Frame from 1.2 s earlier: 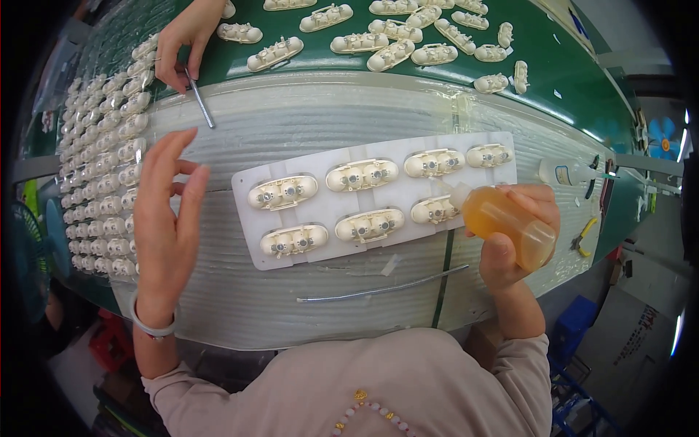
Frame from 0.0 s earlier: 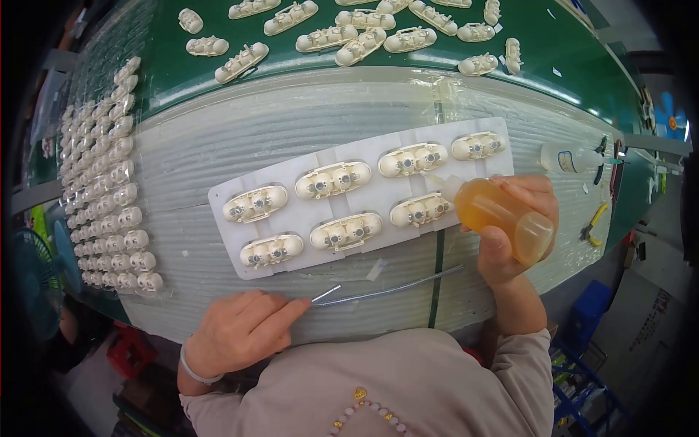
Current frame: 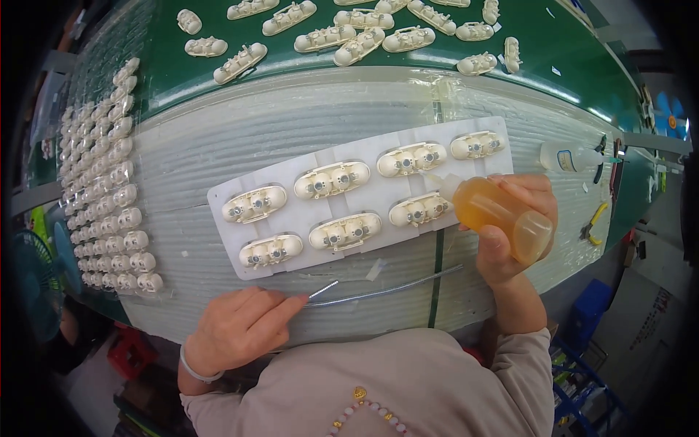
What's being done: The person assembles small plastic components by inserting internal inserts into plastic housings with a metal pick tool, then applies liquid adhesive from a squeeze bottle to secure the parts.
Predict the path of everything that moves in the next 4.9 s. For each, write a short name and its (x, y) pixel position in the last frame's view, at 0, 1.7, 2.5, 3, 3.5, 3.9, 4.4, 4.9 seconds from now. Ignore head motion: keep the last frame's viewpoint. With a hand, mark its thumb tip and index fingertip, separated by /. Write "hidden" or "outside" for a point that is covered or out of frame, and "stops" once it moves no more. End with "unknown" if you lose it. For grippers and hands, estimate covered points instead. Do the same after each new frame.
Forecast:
squeeze bottle of amber glue: (498, 217) (526, 205) (534, 197) (541, 199) (553, 198) (556, 197) (556, 195) (410, 315)
short metal pick rod: (313, 295) (290, 293) (275, 301) stops
left hand: (273, 321)/(298, 300) (262, 314)/(285, 294) (164, 229)/(157, 212) (166, 223)/(160, 206) (164, 220)/(155, 200) (162, 218)/(152, 198) (164, 224)/(155, 205) (193, 220)/(180, 191)
right hand: (464, 231)/(505, 184) (505, 211)/(536, 177) (511, 201)/(544, 173) (519, 201)/(548, 175) (546, 201)/(560, 174) (548, 196)/(561, 173) (563, 197)/(563, 170) (387, 361)/(417, 282)

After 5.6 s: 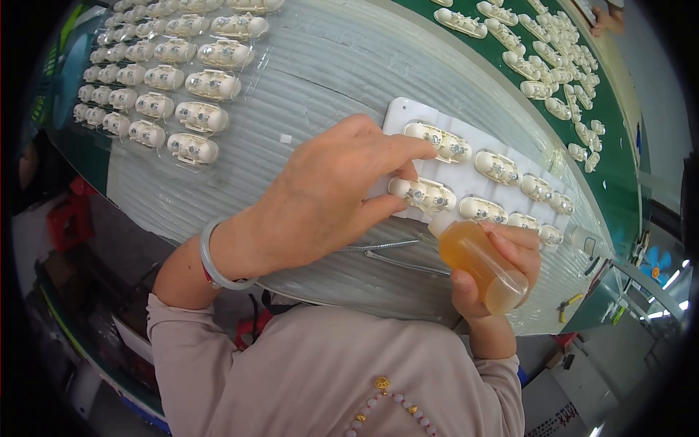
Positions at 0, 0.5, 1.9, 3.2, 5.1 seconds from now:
squeeze bottle of amber glue: (478, 262) (488, 268) (499, 277) (522, 295) (527, 283)
left hand: (393, 203)/(435, 153) (393, 202)/(429, 154) (383, 200)/(422, 157) (344, 126)/(345, 89) (306, 81)/(316, 56)
right hand: (433, 277)/(499, 238) (442, 282)/(507, 243) (457, 284)/(522, 255) (475, 301)/(543, 278) (493, 284)/(538, 264)

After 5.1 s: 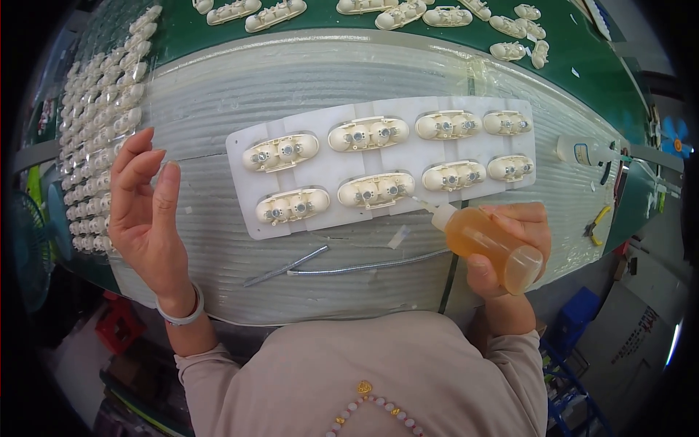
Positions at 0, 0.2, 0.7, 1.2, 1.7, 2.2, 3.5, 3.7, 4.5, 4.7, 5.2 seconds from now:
squeeze bottle of amber glue: (489, 245) (516, 246) (522, 242) (517, 237) (522, 235) (539, 234) (564, 224) (559, 224) (564, 221) (561, 223) (571, 222)
left hand: (166, 171)/(159, 152) (165, 168)/(157, 146) (168, 161)/(149, 130) (168, 163)/(151, 132) (168, 163)/(155, 135) (169, 162)/(160, 134) (166, 156)/(159, 135) (165, 158)/(158, 137) unknown
right hand: (446, 258)/(493, 217) (480, 261)/(527, 217) (480, 259)/(533, 217) (484, 245)/(525, 210) (490, 243)/(530, 210) (528, 248)/(547, 212) (559, 243)/(571, 200) (535, 233)/(566, 203) (546, 227)/(570, 202) (543, 228)/(567, 203) (563, 227)/(575, 205)

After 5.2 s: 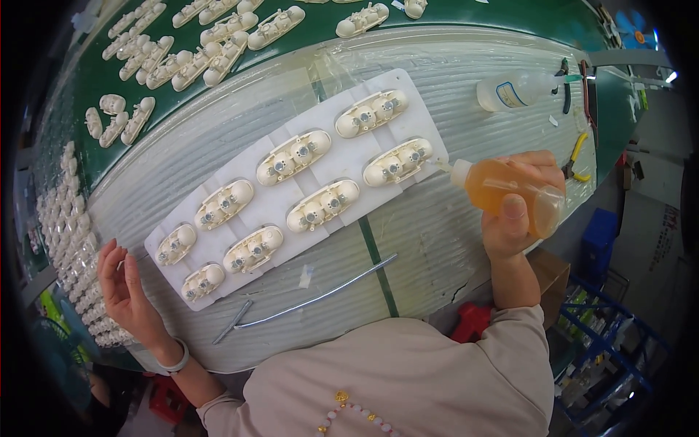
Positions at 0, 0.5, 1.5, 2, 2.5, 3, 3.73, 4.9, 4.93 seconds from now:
squeeze bottle of amber glue: (511, 194) (517, 189) (572, 155) (543, 107) (554, 131) (554, 131) hidden hidden hidden
cream oval plastic housing: (176, 245) (176, 245) (176, 245) (176, 245) (206, 214) (160, 218) (42, 209) stops
cream oval plastic housing: (224, 204) (224, 204) (224, 204) (224, 204) (227, 215) (81, 112) (57, 188) stops
cream oval plastic housing: (294, 157) (294, 157) (294, 157) (294, 157) (294, 157) (294, 157) hidden (328, 157) (323, 157)
left hand: (126, 261)/(119, 249) (128, 260)/(122, 249) (155, 263)/(136, 246) (177, 253)/(154, 225) (209, 227)/(197, 211) (176, 232)/(167, 202) (44, 215)/(39, 205) (232, 288)/(230, 282) (228, 291)/(224, 285)
right hand: (500, 206)/(516, 166) (511, 195)/(522, 158) (573, 158)/(586, 140) (541, 116)/(563, 102) (269, 190)/(234, 161) (152, 67)/(130, 42) (62, 161)/(61, 140) (365, 173)/(334, 139) (362, 172)/(329, 140)

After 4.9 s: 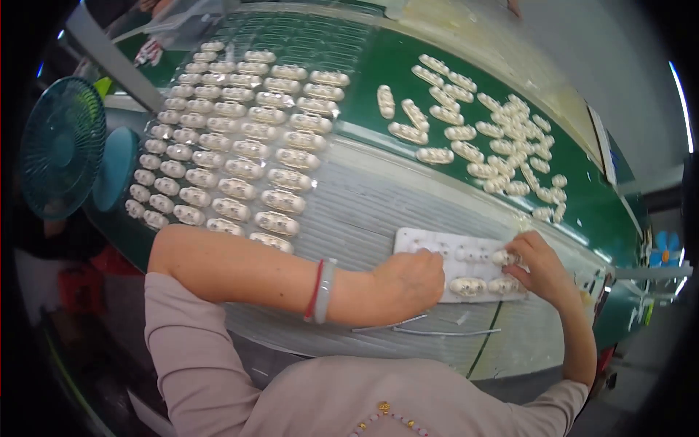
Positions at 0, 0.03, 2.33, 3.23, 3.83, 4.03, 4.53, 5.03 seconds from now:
cream oval plastic housing: (506, 258) (504, 256) (315, 83) stops
cream oval plastic housing: (530, 257) (530, 257) (530, 257) (530, 257) (530, 257) (530, 257) (530, 257) (553, 267)
cream oval plastic housing: (467, 286) (467, 286) (458, 295) (467, 291) (276, 53) (281, 66) stops
cream oval plastic housing: (503, 285) (503, 285) (535, 269) (336, 42) (320, 71) stops
cream oval plastic housing: (527, 285) (527, 285) (527, 285) (527, 285) (527, 285) (527, 285) (532, 292) (619, 216)
left hand: (420, 292)/(421, 287) (417, 292)/(418, 287) (429, 315)/(431, 289) (451, 302)/(446, 284) (263, 58)/(274, 48) (262, 52)/(276, 42) (510, 241)/(516, 219) (538, 269)/(538, 260)
right hand: (510, 274)/(512, 252) (509, 273)/(510, 251) (536, 277)/(540, 259) (344, 53)/(354, 43) (408, 102)/(407, 82) (542, 215)/(544, 188) (528, 304)/(535, 285) (605, 228)/(607, 208)

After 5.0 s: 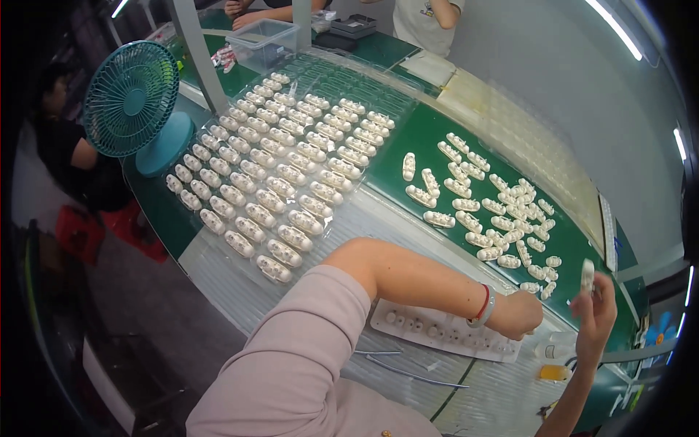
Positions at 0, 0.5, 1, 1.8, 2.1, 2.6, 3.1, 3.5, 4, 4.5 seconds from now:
cream oval plastic housing: (529, 331) (376, 198) (372, 102) (357, 109) stops
cream oval plastic housing: (588, 277) (400, 109) (387, 124) stops
clear plastic blister tray: (284, 142) (284, 142) (284, 142) (284, 142) (280, 154) (278, 153) stops
left hand: (515, 333)/(516, 325) (361, 208)/(367, 192) (358, 101)/(364, 95) (277, 183)/(275, 160) (185, 205)/(182, 195) (168, 207)/(166, 193) (166, 206)/(162, 195) (340, 228)/(341, 218) (450, 280)/(449, 274) (439, 274)/(428, 276)
right hand: (577, 293)/(582, 278) (399, 116)/(406, 109) (424, 132)/(431, 122) (402, 113)/(409, 113) (408, 99)/(415, 113) (402, 110)/(412, 127) (414, 141)/(426, 136) (473, 284)/(485, 251) (490, 356)/(500, 341) (502, 344)/(516, 330)

